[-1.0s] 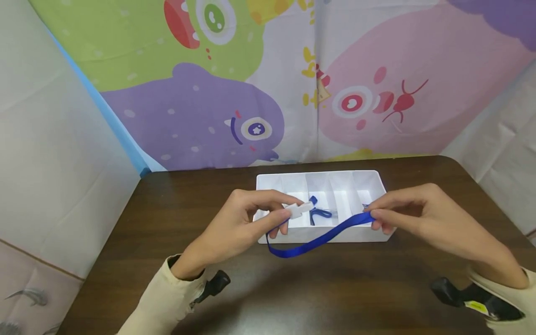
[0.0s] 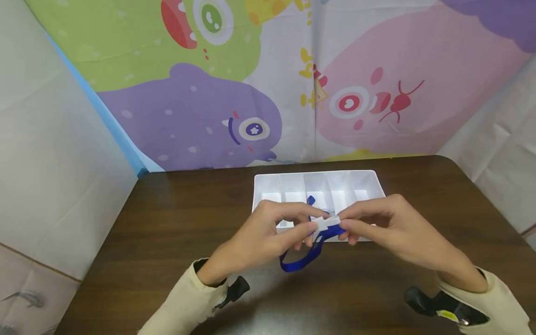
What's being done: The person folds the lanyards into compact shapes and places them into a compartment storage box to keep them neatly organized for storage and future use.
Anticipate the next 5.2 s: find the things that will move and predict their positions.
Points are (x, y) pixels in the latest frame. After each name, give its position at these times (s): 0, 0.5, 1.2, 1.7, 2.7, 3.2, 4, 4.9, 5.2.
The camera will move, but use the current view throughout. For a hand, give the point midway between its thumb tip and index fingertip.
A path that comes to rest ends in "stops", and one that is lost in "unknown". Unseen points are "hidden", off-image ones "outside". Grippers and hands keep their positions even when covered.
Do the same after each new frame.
blue lanyard with white clip: (312, 252) (315, 252) (313, 246) (327, 214) (330, 197) (330, 192) (329, 189) (328, 191) (327, 195)
left hand: (317, 222) (320, 218) (317, 217) (295, 209) (272, 199) (270, 195) (266, 194) (262, 199) (261, 205)
right hand: (335, 224) (331, 226) (337, 216) (370, 198) (384, 186) (385, 183) stops

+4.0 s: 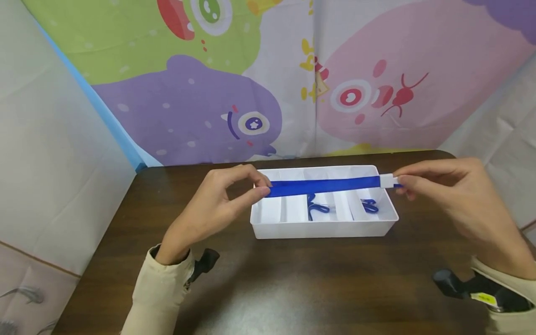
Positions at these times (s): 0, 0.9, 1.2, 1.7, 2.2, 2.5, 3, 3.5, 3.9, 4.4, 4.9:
blue lanyard with white clip: (330, 185) (329, 187) (328, 191) (325, 195) (314, 204) (306, 209) (310, 220) (308, 216) (309, 222) stops
left hand: (266, 191) (262, 196) (261, 202) (259, 205) (252, 219) (249, 217) (268, 219) (286, 208) (300, 219) (313, 220) (314, 215)
right hand: (389, 177) (392, 177) (391, 179) (387, 181) (374, 187) (367, 194) (357, 205) (344, 211) (335, 217) (326, 220) (315, 222)

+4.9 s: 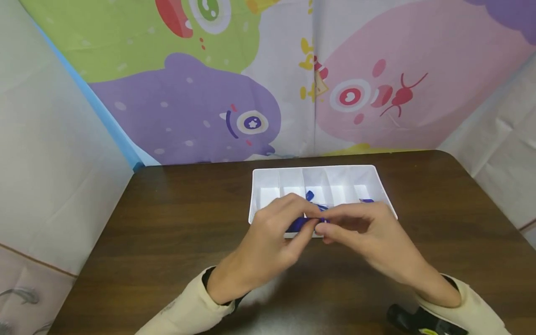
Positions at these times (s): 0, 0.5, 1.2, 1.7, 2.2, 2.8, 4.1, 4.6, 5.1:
blue lanyard with white clip: (306, 224) (313, 216) (320, 212) (316, 213) (318, 211) (322, 212) (330, 216) (334, 222) (331, 233)
left hand: (313, 215) (313, 211) (303, 210) (299, 204) (294, 205) (296, 217) (290, 221) (301, 231) (302, 250)
right hand: (314, 222) (327, 212) (344, 206) (340, 207) (341, 207) (343, 206) (351, 208) (352, 210) (348, 217)

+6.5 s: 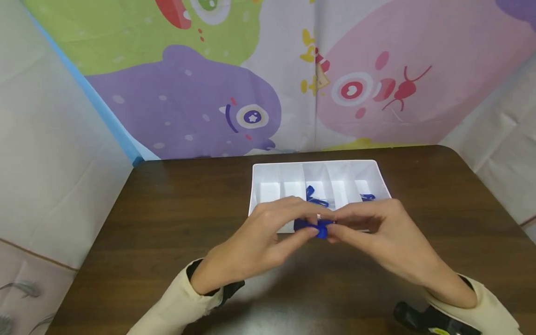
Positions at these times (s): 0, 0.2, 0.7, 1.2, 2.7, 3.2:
blue lanyard with white clip: (317, 226) (317, 224) (313, 223) (313, 218) (304, 225) (284, 174)
left hand: (319, 221) (318, 219) (315, 217) (316, 211) (289, 223) (282, 226)
right hand: (321, 224) (320, 221) (319, 219) (321, 219) (307, 223) (289, 175)

